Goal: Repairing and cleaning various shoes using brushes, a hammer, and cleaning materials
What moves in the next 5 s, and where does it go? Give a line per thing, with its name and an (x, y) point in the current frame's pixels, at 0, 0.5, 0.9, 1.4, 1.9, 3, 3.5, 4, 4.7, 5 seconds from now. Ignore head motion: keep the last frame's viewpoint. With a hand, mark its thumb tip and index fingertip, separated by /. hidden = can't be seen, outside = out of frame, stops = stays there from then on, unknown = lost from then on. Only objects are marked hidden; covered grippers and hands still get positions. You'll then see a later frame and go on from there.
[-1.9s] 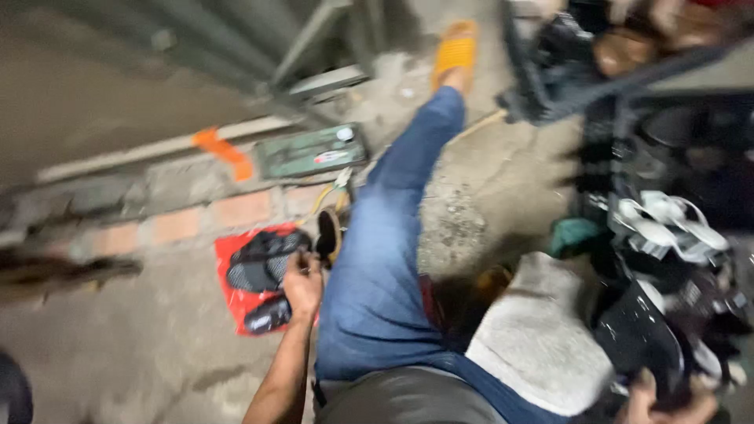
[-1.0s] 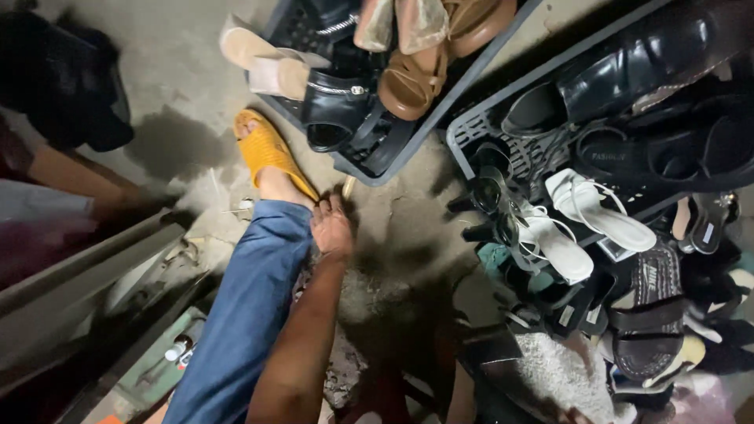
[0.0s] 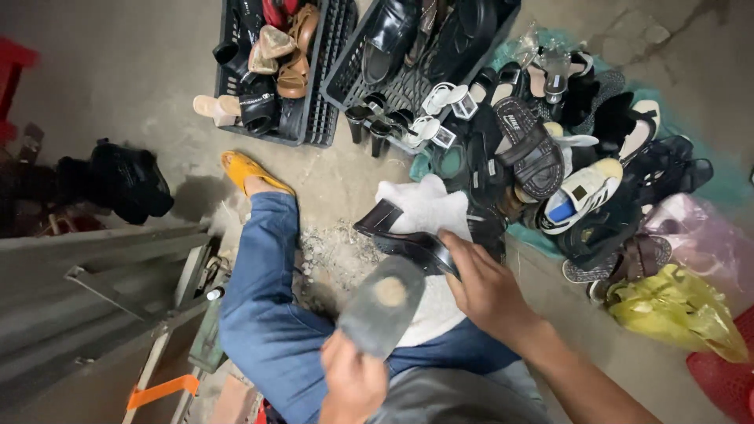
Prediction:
black studded high-heeled mule: (410, 244) (434, 251) (442, 266) (444, 266) (447, 255) (447, 250) (438, 250) (436, 209) (450, 224) (450, 204)
rubber mallet with wooden handle: (375, 318) (390, 307) (371, 265) (373, 263) (337, 291) (393, 242) (385, 249) (387, 251) (405, 296) (386, 265)
left hand: (371, 326)/(376, 328) (386, 317)/(387, 333) (378, 284)/(372, 288) (360, 279)/(358, 302) (348, 301)/(353, 318) (389, 262)/(383, 242) (383, 268)/(385, 267) (390, 265)/(389, 265) (406, 299)/(402, 280) (381, 293)/(383, 287)
right hand: (451, 273)/(443, 237) (476, 278)/(465, 248) (488, 289)/(480, 257) (484, 288)/(477, 258) (478, 282)/(483, 239) (438, 265)/(440, 208) (430, 247)/(431, 232) (426, 198)/(451, 184) (439, 226)/(438, 205) (441, 203)/(444, 198)

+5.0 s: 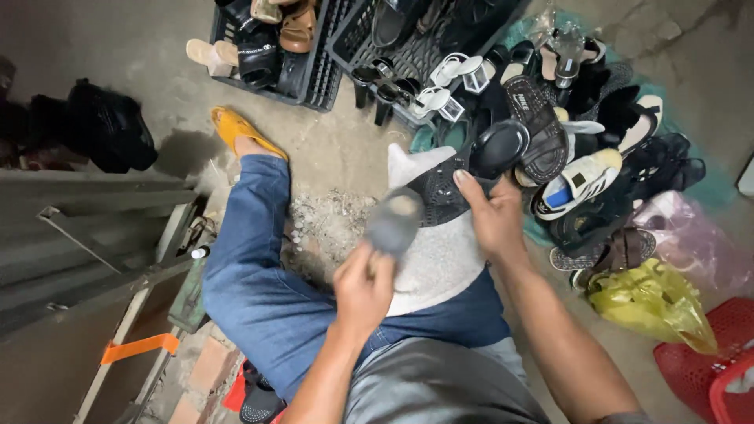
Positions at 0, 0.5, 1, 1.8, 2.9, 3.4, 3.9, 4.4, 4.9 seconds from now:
black studded high-heeled mule: (462, 174) (473, 193) (464, 204) (421, 219) (440, 209) (477, 178) (502, 162) (461, 190) (437, 219)
rubber mallet with wooden handle: (389, 233) (399, 239) (381, 230) (345, 276) (330, 244) (334, 217) (338, 223) stops
yellow shoe brush: hidden hidden hidden hidden hidden hidden (260, 324) (267, 324) (205, 280)
left hand: (383, 259)/(386, 253) (397, 248)/(393, 228) (388, 246)/(380, 233) (363, 275)/(358, 294) (332, 243)/(334, 240) (329, 221)/(321, 206) (262, 332)/(253, 336) (270, 341)/(264, 337) (225, 297)/(191, 286)
right hand: (454, 172)/(456, 169) (469, 214)/(476, 205) (490, 229)/(491, 171) (451, 257)/(476, 226) (484, 214)/(478, 207) (501, 191)/(486, 183) (538, 189)/(526, 172) (489, 227)/(489, 217) (452, 252)/(452, 227)

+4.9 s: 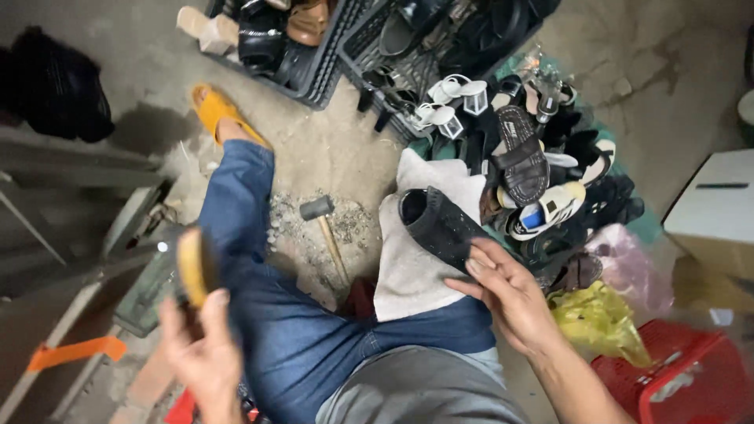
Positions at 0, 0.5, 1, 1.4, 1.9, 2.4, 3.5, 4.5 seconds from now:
black studded high-heeled mule: (445, 230) (432, 229) (432, 229) (418, 236) (383, 233) (409, 221) (398, 240) (425, 244)
yellow shoe brush: (197, 277) (432, 268) (421, 254) (384, 181) (348, 181) (389, 173) (337, 205) (350, 208)
red plastic basket: (669, 375) (669, 375) (669, 375) (669, 375) (669, 375) (686, 369) (563, 344) (556, 338)
dark brown Nike slide sandal: (520, 154) (520, 154) (520, 154) (520, 154) (520, 154) (520, 154) (520, 154) (599, 303)
left hand: (218, 296)/(179, 283) (421, 278)/(410, 240) (415, 268)/(398, 230) (401, 219)/(379, 176) (363, 211)/(346, 184) (402, 202)/(386, 184) (368, 228)/(350, 219) (386, 233)/(364, 220)
right hand: (472, 264)/(467, 239) (479, 219)/(433, 221) (494, 226)/(436, 234) (513, 252)/(443, 230) (618, 334)/(619, 323) (641, 397)/(652, 382) (548, 285)/(542, 298) (628, 349)/(610, 329)

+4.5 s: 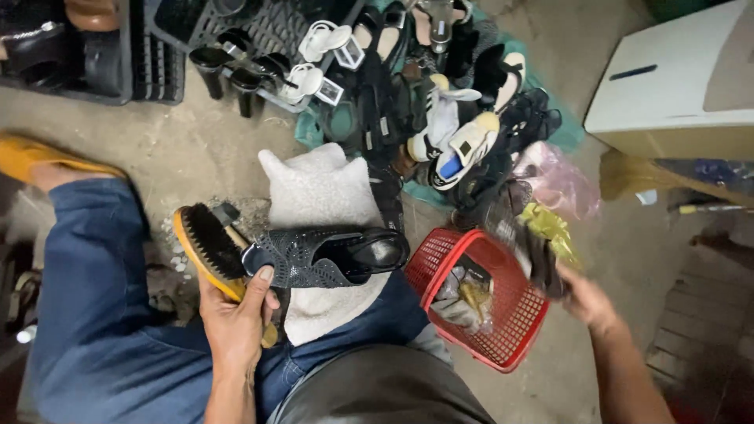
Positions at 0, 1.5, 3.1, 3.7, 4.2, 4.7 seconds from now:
black studded high-heeled mule: (326, 256) (319, 232) (330, 217) (341, 219) (333, 197) (329, 238)
yellow shoe brush: (212, 257) (222, 242) (262, 252) (251, 230) (334, 276) (282, 264)
left hand: (268, 270)/(237, 263) (267, 283)/(244, 269) (288, 289)/(264, 259) (301, 292)/(294, 271) (327, 307)/(310, 281) (328, 298)/(255, 239)
right hand: (559, 276)/(543, 260) (374, 236)/(360, 223) (371, 237)/(372, 203) (363, 246)/(350, 224) (376, 235)/(380, 212) (370, 222)/(373, 172)

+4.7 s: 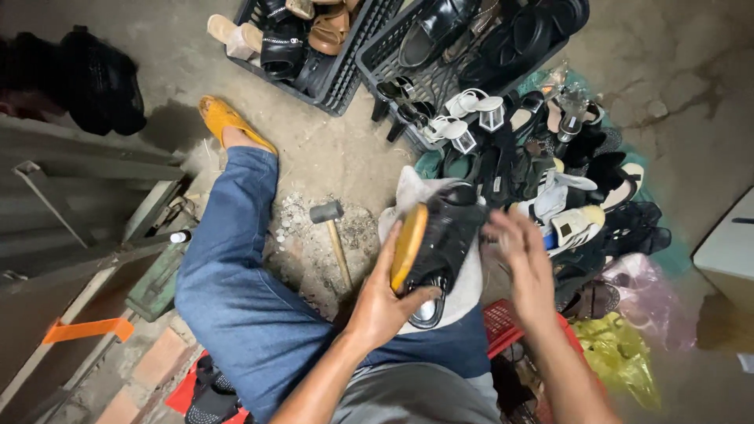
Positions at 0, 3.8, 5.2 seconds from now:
black studded high-heeled mule: (443, 250) (451, 202) (480, 225)
yellow shoe brush: (411, 250) (199, 354) hidden
left hand: (439, 291)/(397, 223) (207, 354)/(213, 362) (351, 246)/(336, 249)
right hand: (501, 241)/(505, 208) (467, 220)/(472, 213) (484, 256)/(511, 236)

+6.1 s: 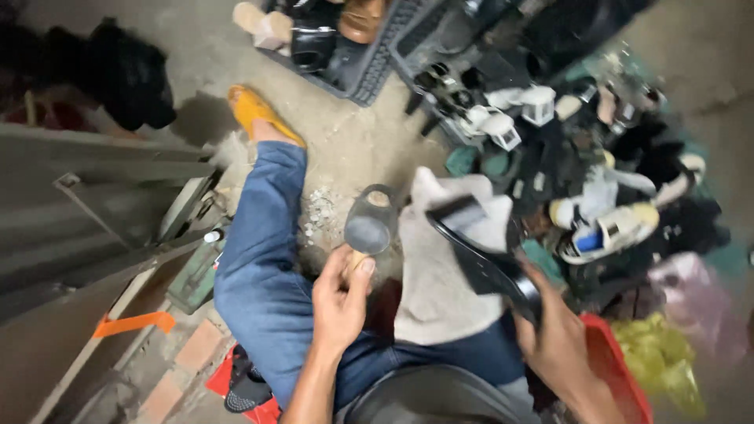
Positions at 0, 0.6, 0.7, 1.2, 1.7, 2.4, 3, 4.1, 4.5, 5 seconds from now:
black studded high-heeled mule: (485, 259) (483, 267) (480, 263) (472, 257) (468, 244) (474, 229) (625, 268) (462, 242) (452, 239) (474, 256)
rubber mallet with wooden handle: (365, 236) (423, 249) (414, 243) (428, 259) (455, 291) (439, 297) (513, 347) (462, 305) (468, 329) (437, 277)
left hand: (366, 262)/(362, 255) (402, 273)/(401, 253) (404, 270)/(397, 241) (423, 292)/(416, 263) (441, 327)/(434, 326) (438, 320)/(433, 318) (511, 366)/(510, 346) (455, 332)/(447, 312) (460, 346)/(445, 342) (432, 300)/(426, 271)
right hand: (518, 310)/(527, 266) (513, 307)/(522, 272) (514, 304)/(523, 271) (501, 288)/(512, 257) (497, 296)/(509, 252) (505, 258)/(498, 234) (637, 313)/(638, 307) (504, 281)/(510, 242) (501, 279)/(503, 243) (490, 311)/(500, 262)

